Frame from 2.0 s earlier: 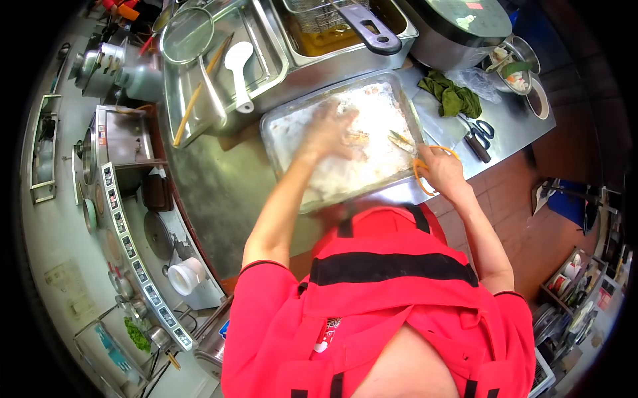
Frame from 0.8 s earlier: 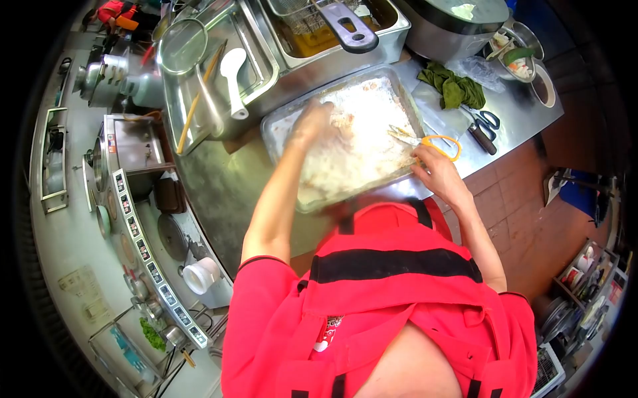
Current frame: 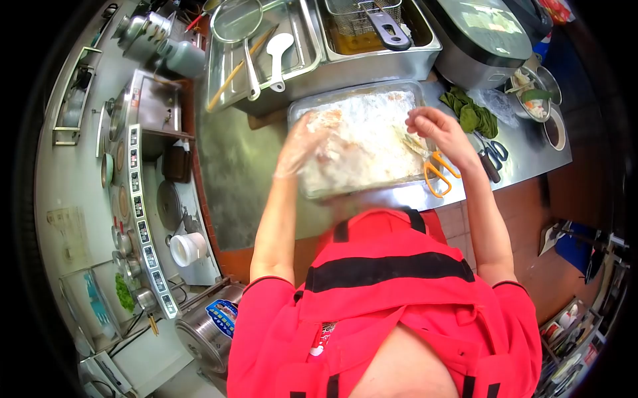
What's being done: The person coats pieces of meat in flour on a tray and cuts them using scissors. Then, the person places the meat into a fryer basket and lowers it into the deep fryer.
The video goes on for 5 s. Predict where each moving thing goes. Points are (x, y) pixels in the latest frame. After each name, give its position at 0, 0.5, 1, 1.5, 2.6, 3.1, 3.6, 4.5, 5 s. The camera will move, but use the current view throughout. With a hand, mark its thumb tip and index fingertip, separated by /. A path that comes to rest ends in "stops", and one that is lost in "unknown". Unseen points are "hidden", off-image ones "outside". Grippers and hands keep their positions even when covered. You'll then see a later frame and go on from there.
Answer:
wire fryer basket with black handle: (365, 14) outside outside (407, 112) (387, 148) (379, 141) (375, 144) (383, 150) (384, 154)
flour-coated meat pieces: (329, 137) (322, 148) (309, 150) (303, 149) (384, 144) (384, 129) (375, 144) (375, 151) (377, 142)
left hand: (328, 130)/(318, 113) (318, 135)/(322, 116) (305, 142)/(315, 123) (294, 139)/(303, 116) (371, 134)/(370, 122) (380, 142)/(370, 132) (363, 138)/(354, 126) (356, 103)/(356, 103) (367, 105)/(364, 101)
right hand: (417, 119)/(411, 116) outside (411, 56)/(380, 42) (431, 264)/(419, 245) (427, 271)/(410, 258) (426, 277)/(407, 261) stops

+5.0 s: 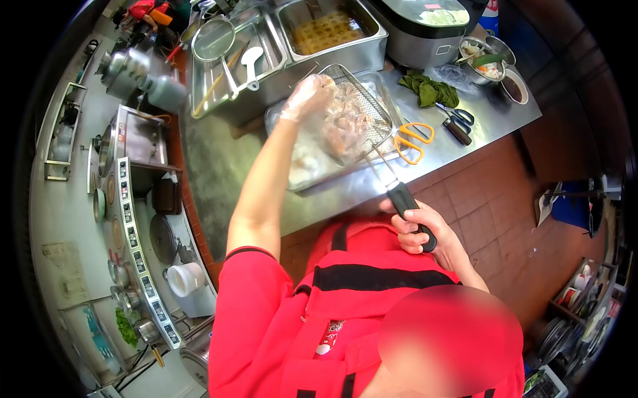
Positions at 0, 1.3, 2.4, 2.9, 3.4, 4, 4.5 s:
orange-handled scissors: (405, 137) (405, 137) (405, 137) (405, 137) (405, 137) (405, 137) (395, 126)
wire fryer basket with black handle: (347, 116) (354, 108) (363, 35) outside (313, 16) (321, 31) (321, 31)
flour-coated meat pieces: (345, 121) (363, 112) (362, 45) outside (309, 21) (318, 31) (318, 31)
left hand: (330, 90)/(327, 89) (353, 115)/(354, 103) (298, 152)/(301, 147) (292, 145)/(302, 143) (298, 139)/(306, 138) (288, 139)/(293, 136) (306, 152)/(305, 149)
right hand: (408, 212)/(387, 207) (422, 214)/(399, 206) (482, 145)/(442, 134) (372, 30)/(341, 32) (353, 44)/(333, 47) (375, 60)/(356, 72) (398, 146)/(397, 130)

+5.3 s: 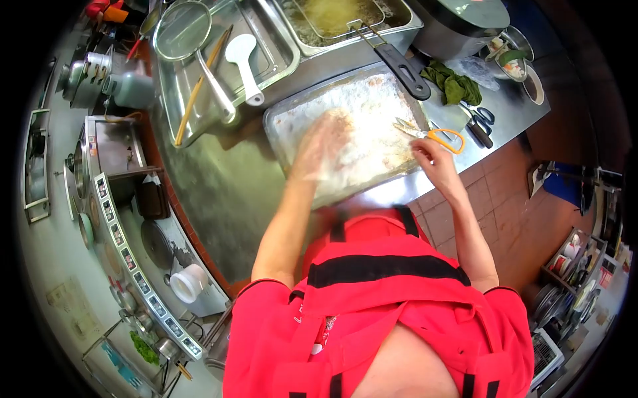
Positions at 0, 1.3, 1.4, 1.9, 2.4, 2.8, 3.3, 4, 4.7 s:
left hand: (327, 115)/(337, 115) (342, 135)/(352, 125) (351, 141)/(355, 128) (348, 132)/(360, 127) (351, 136)/(362, 126) (361, 146)/(363, 137) (361, 145)/(357, 133) (357, 154)/(365, 135) (322, 208)/(324, 202)
right hand: (416, 153)/(414, 145) (375, 119)/(375, 113) (377, 118)/(376, 113) (376, 117)/(377, 113) (374, 119)/(373, 114) (390, 112)/(389, 104) (383, 118)/(383, 111) (378, 115)/(377, 113) (397, 115)/(398, 107)

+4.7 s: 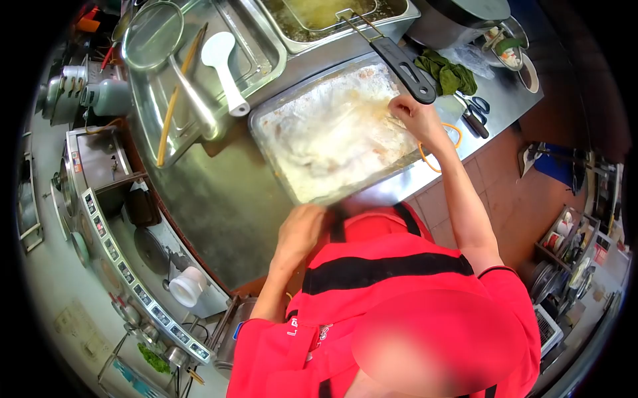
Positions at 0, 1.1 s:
left hand: (320, 216)/(322, 209) (342, 207)/(341, 202)
right hand: (393, 112)/(393, 103) (403, 104)/(405, 108)

